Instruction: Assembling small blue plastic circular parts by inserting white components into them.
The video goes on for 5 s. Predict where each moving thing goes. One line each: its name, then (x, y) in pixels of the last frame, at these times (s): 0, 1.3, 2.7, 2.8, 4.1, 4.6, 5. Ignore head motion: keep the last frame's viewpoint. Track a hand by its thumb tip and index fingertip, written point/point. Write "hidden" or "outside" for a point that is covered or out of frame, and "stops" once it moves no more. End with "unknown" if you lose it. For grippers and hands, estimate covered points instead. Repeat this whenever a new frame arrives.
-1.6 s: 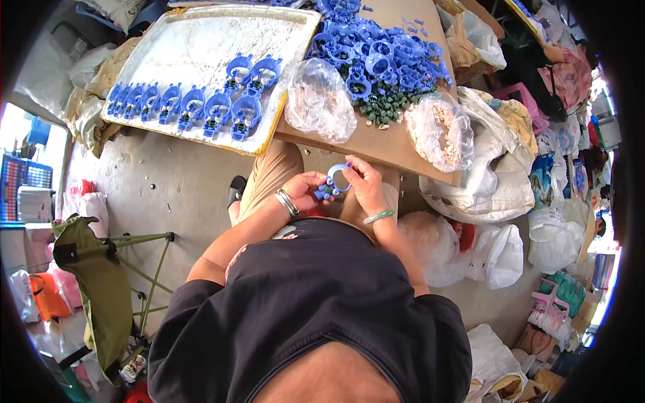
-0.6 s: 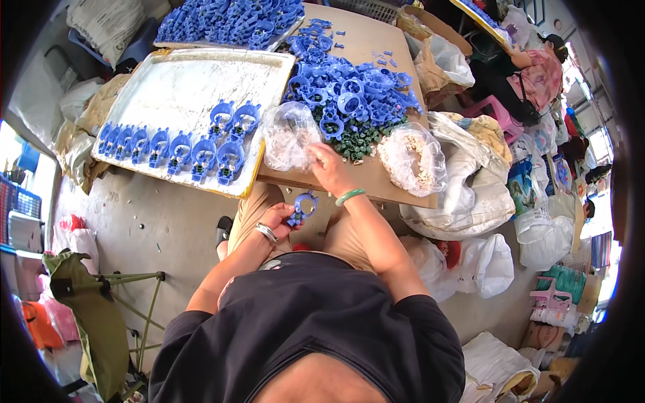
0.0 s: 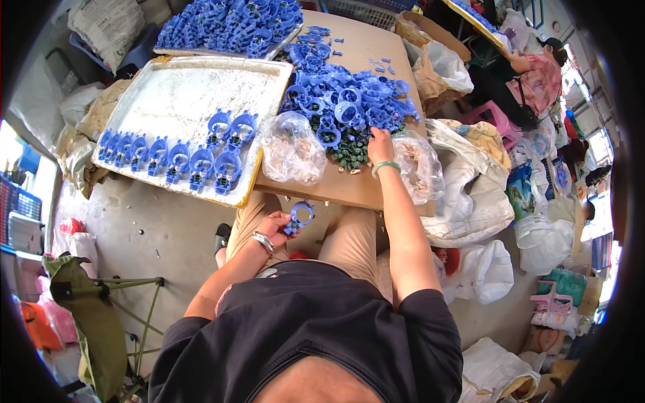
small blue plastic insert: hidden (349, 191) (305, 222) (305, 222) (309, 222) (308, 228) (308, 227)
right hand: (371, 138)/(371, 131) (357, 194)/(357, 186) (309, 226)/(306, 220) (309, 225)/(307, 219) (316, 223)/(316, 217) (313, 231)/(314, 225) (313, 232)/(313, 227)

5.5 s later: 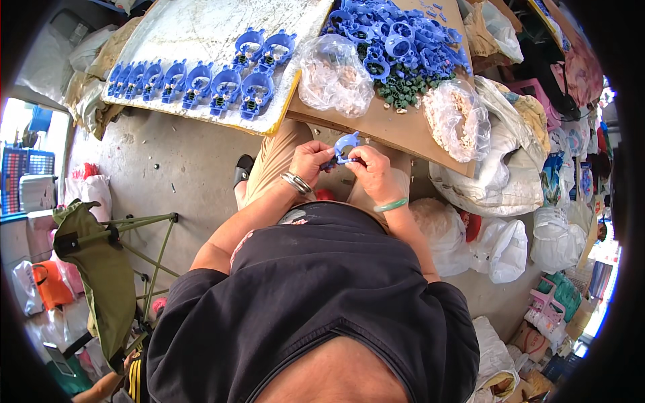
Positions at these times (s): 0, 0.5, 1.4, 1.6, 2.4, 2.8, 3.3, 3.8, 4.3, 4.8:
small blue plastic insert: hidden hidden hidden hidden (400, 73) (397, 121) (400, 126) (346, 160) stops
left hand: (333, 150)/(333, 153) (335, 152)/(336, 152) (333, 152)/(334, 155) (327, 154)/(329, 155) (321, 151)/(322, 154) (321, 151)/(324, 154) (319, 148)/(323, 152) (319, 146)/(323, 148) (321, 146)/(324, 147) (325, 148)/(327, 149)
right hand: (349, 164)/(353, 158) (351, 162)/(355, 156) (350, 157)/(351, 149) (378, 133)/(380, 125) (404, 77)/(406, 77) (401, 129)/(404, 123) (396, 130)/(395, 121) (347, 166)/(346, 159) (348, 163)/(349, 157) (350, 165)/(354, 157)

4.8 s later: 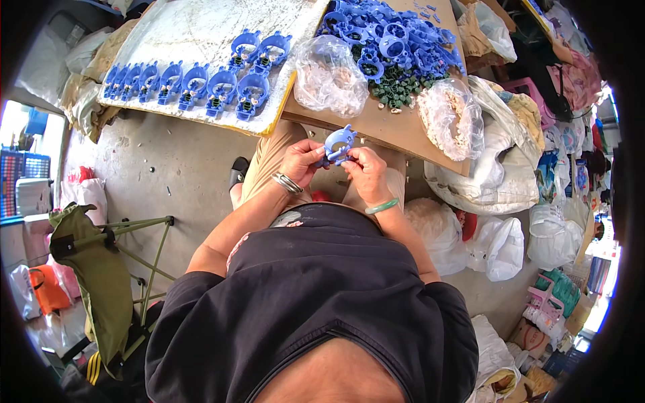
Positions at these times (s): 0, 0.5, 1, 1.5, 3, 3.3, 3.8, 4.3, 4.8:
blue plastic ring housing: (338, 145) (336, 145) (338, 147) (328, 127) (213, 44) (219, 45) stops
blue plastic ring housing: (371, 66) (371, 66) (371, 66) (371, 66) (371, 66) (371, 66) (377, 76) (340, 138) (335, 144)
left hand: (320, 149)/(322, 150) (320, 148)/(324, 150) (324, 151)/(325, 153) (313, 137)/(320, 134) (226, 51)/(225, 45) (328, 162)/(330, 155) (325, 172)/(325, 168) (316, 132)/(336, 123) (314, 133)/(332, 121)
right hand: (345, 165)/(349, 157) (344, 157)/(353, 138) (345, 160)/(354, 139) (365, 150)/(362, 141) (362, 146)/(361, 142) (381, 88)/(380, 80) (383, 90)/(383, 85) (362, 153)/(358, 145) (354, 165)/(351, 156)

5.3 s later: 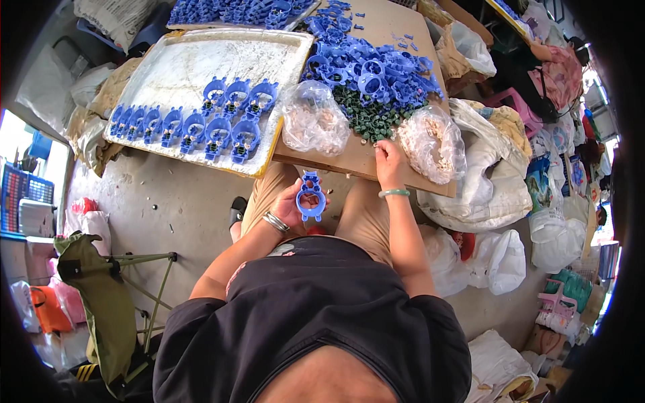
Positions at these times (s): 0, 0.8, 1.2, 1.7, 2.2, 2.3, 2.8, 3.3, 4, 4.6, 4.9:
blue plastic ring housing: (310, 198) (312, 196) (316, 192) (312, 187) (313, 186) (313, 186) (311, 183) (309, 184) (329, 187) (316, 173) (314, 175)
small dark green plastic piece: hidden (370, 143) (318, 182) (314, 181) (316, 181) (316, 181) (314, 182) (312, 183) (320, 192) (314, 190) (313, 190)
left hand: (295, 178)/(318, 179) (298, 180)/(316, 178) (307, 187)/(316, 174) (309, 189)/(314, 173) (311, 192)/(312, 173) (311, 192)/(312, 173) (310, 192)/(309, 172) (311, 194)/(311, 174) (298, 179)/(324, 180) (307, 185)/(320, 176) (303, 187)/(316, 178)
right hand: (376, 149)/(377, 144) (373, 147)/(374, 147) (326, 182)/(328, 182) (322, 186)/(325, 185) (323, 186)/(326, 186) (323, 187)/(326, 186) (320, 189)/(323, 186) (320, 190)/(320, 186) (348, 177)/(340, 167) (322, 199)/(324, 187) (328, 185)/(330, 175)

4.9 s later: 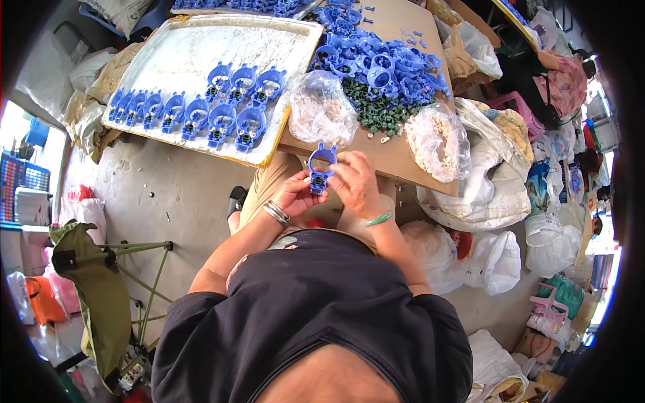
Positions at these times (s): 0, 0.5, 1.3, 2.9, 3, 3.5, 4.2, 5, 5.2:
small white plastic component: hidden hidden hidden hidden hidden (346, 132) (316, 174) stops
right hand: (335, 177)/(337, 167) (328, 108)/(321, 103) (321, 107)/(318, 100) (340, 137)/(337, 133) (339, 135)/(337, 129) (350, 139)/(348, 133) (321, 176)/(318, 172) (319, 178)/(320, 176) (323, 181)/(324, 181)

